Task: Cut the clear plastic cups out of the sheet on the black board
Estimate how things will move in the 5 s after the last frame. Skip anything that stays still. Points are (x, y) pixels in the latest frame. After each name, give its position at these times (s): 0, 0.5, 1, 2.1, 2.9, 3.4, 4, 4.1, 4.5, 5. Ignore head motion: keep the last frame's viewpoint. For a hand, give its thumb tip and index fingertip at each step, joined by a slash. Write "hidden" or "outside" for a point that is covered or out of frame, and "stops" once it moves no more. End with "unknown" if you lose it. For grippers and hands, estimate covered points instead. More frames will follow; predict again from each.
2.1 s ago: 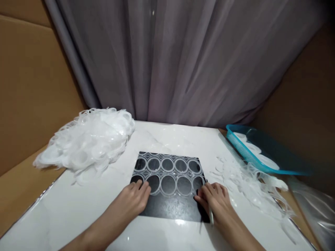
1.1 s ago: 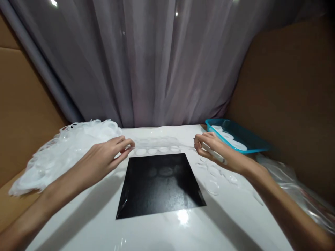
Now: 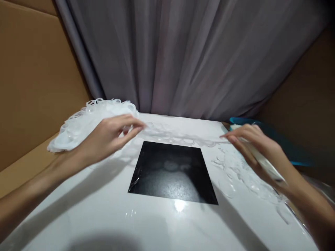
clear plastic sheet with white rings: (178, 135) (168, 177) (169, 174) stops
white craft knife: (262, 162) (276, 203) (292, 248) (230, 185) outside (251, 169) (206, 179) (206, 179) (221, 207) (224, 174)
clear plastic disc: hidden hidden (205, 189) (205, 189) (206, 189) (220, 151) hidden hidden hidden hidden
clear plastic disc: hidden hidden (184, 187) (184, 187) (184, 187) (184, 187) (184, 187) (184, 187) (185, 187) (195, 149)
left hand: (143, 130)/(148, 127) (120, 212)/(137, 203) (158, 228)/(175, 212) (207, 226)/(209, 205) (208, 228)/(208, 212) (208, 231)/(211, 207) (186, 220)/(189, 200) (185, 220)/(189, 201) (186, 225)/(188, 204) (185, 223)/(191, 204)

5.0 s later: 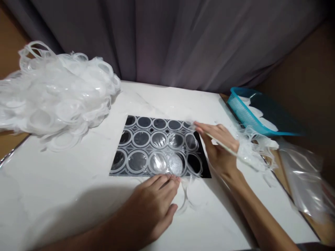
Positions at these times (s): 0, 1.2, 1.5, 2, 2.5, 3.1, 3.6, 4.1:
white craft knife: (228, 149) (182, 157) (180, 210) (197, 136) (159, 149) (153, 209) (183, 122) (134, 150)
clear plastic disc: (158, 162) (158, 162) (157, 161) (161, 136) hidden hidden hidden hidden
clear plastic disc: (138, 161) (138, 161) (138, 161) (138, 161) (138, 161) (136, 161) (153, 113) hidden
left hand: (176, 201)/(183, 182) (150, 197)/(157, 177) (150, 197)/(157, 179) (139, 202)/(149, 180) (126, 193)/(135, 179) (129, 194)/(134, 180) (117, 200)/(131, 178) (100, 195)/(108, 175)
right hand: (197, 140)/(190, 129) (163, 169)/(159, 163) (168, 179)/(156, 168) (167, 134)/(165, 131) (139, 160)/(141, 155) (145, 180)/(131, 173) (153, 117)/(150, 111) (110, 162)/(114, 160)

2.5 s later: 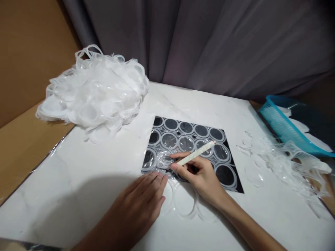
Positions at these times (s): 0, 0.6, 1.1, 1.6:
white craft knife: (192, 155) (192, 217) (233, 133) (168, 153)
clear plastic disc: (165, 162) (166, 163) (191, 118) hidden
left hand: (160, 195)/(168, 182) (163, 196)/(166, 183) (155, 201)/(166, 181) (137, 192)/(144, 174)
right hand: (173, 164)/(171, 159) (180, 185)/(164, 175) (195, 123)/(191, 117) (147, 162)/(146, 159)

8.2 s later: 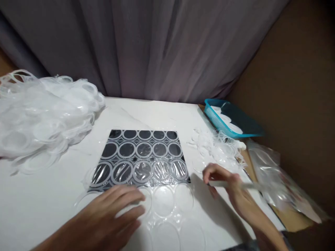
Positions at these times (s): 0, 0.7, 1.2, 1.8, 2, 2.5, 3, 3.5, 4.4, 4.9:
white craft knife: (236, 185) (201, 160) (207, 171) (211, 174) (218, 145) (185, 160) (183, 162) (194, 193) (187, 152) (162, 160)
clear plastic disc: (179, 169) (179, 169) (179, 169) (178, 158) (190, 131) hidden hidden hidden hidden hidden
clear plastic disc: (162, 170) (162, 170) (162, 170) (162, 170) (162, 170) (162, 170) (162, 170) (162, 170) (159, 152) hidden
left hand: (128, 218)/(141, 212) (178, 199)/(182, 182) (179, 202)/(181, 184) (178, 205)/(184, 184) (178, 206)/(184, 184) (158, 205)/(163, 185) (158, 204)/(163, 184) (160, 207)/(163, 189) (135, 198)/(150, 181) (133, 197)/(140, 186)
right hand: (233, 172)/(207, 185) (183, 167)/(186, 168) (185, 179)/(182, 180) (187, 162)/(180, 151) (193, 135)/(190, 130) (168, 167)/(169, 169) (165, 173)/(166, 174) (168, 186)/(160, 181) (165, 151)/(167, 142) (144, 170)/(150, 167)

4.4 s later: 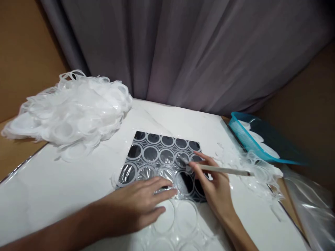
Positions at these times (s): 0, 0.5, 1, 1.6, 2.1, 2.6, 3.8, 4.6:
white craft knife: (220, 170) (190, 173) (185, 225) (214, 173) (173, 167) (168, 170) (179, 162) (148, 165)
clear plastic disc: (166, 176) (166, 176) (166, 179) (181, 138) hidden hidden hidden hidden
clear plastic disc: (147, 174) (147, 174) (147, 174) (147, 174) (147, 174) (147, 174) (144, 155) hidden
left hand: (161, 209)/(179, 195) (158, 206)/(164, 196) (157, 213)/(159, 203) (153, 216)/(164, 199) (139, 189)/(146, 165) (143, 191)/(150, 165) (130, 200)/(142, 154) (121, 190)/(136, 152)
right hand: (194, 164)/(195, 154) (170, 181)/(174, 177) (175, 200)/(162, 186) (188, 151)/(183, 142) (152, 173)/(155, 164) (149, 179)/(152, 173) (150, 158)/(150, 153) (126, 174)/(136, 187)

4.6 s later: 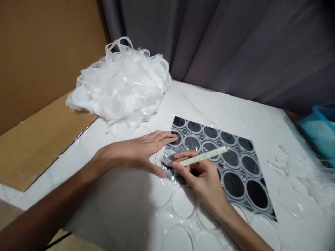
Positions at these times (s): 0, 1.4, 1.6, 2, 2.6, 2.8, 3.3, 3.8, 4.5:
white craft knife: (200, 158) (200, 162) (202, 162) (195, 219) (225, 190) (264, 176) outside outside (310, 174)
clear plastic disc: (167, 162) (167, 162) (167, 162) (168, 160) (178, 149) (197, 138) (309, 186) hidden hidden
left hand: (169, 176)/(179, 138) (168, 179)/(177, 138) (166, 179)/(177, 139) (166, 177)/(177, 140) (167, 181)/(175, 139) (164, 181)/(176, 138) (154, 170)/(171, 138) (234, 183)/(237, 174) (260, 196)/(263, 180)
right hand: (174, 161)/(184, 178) (171, 165)/(168, 166) (170, 166)/(168, 167) (178, 183)/(166, 170) (191, 159)/(182, 149) (212, 144)/(207, 138) outside outside (283, 173)/(271, 171)

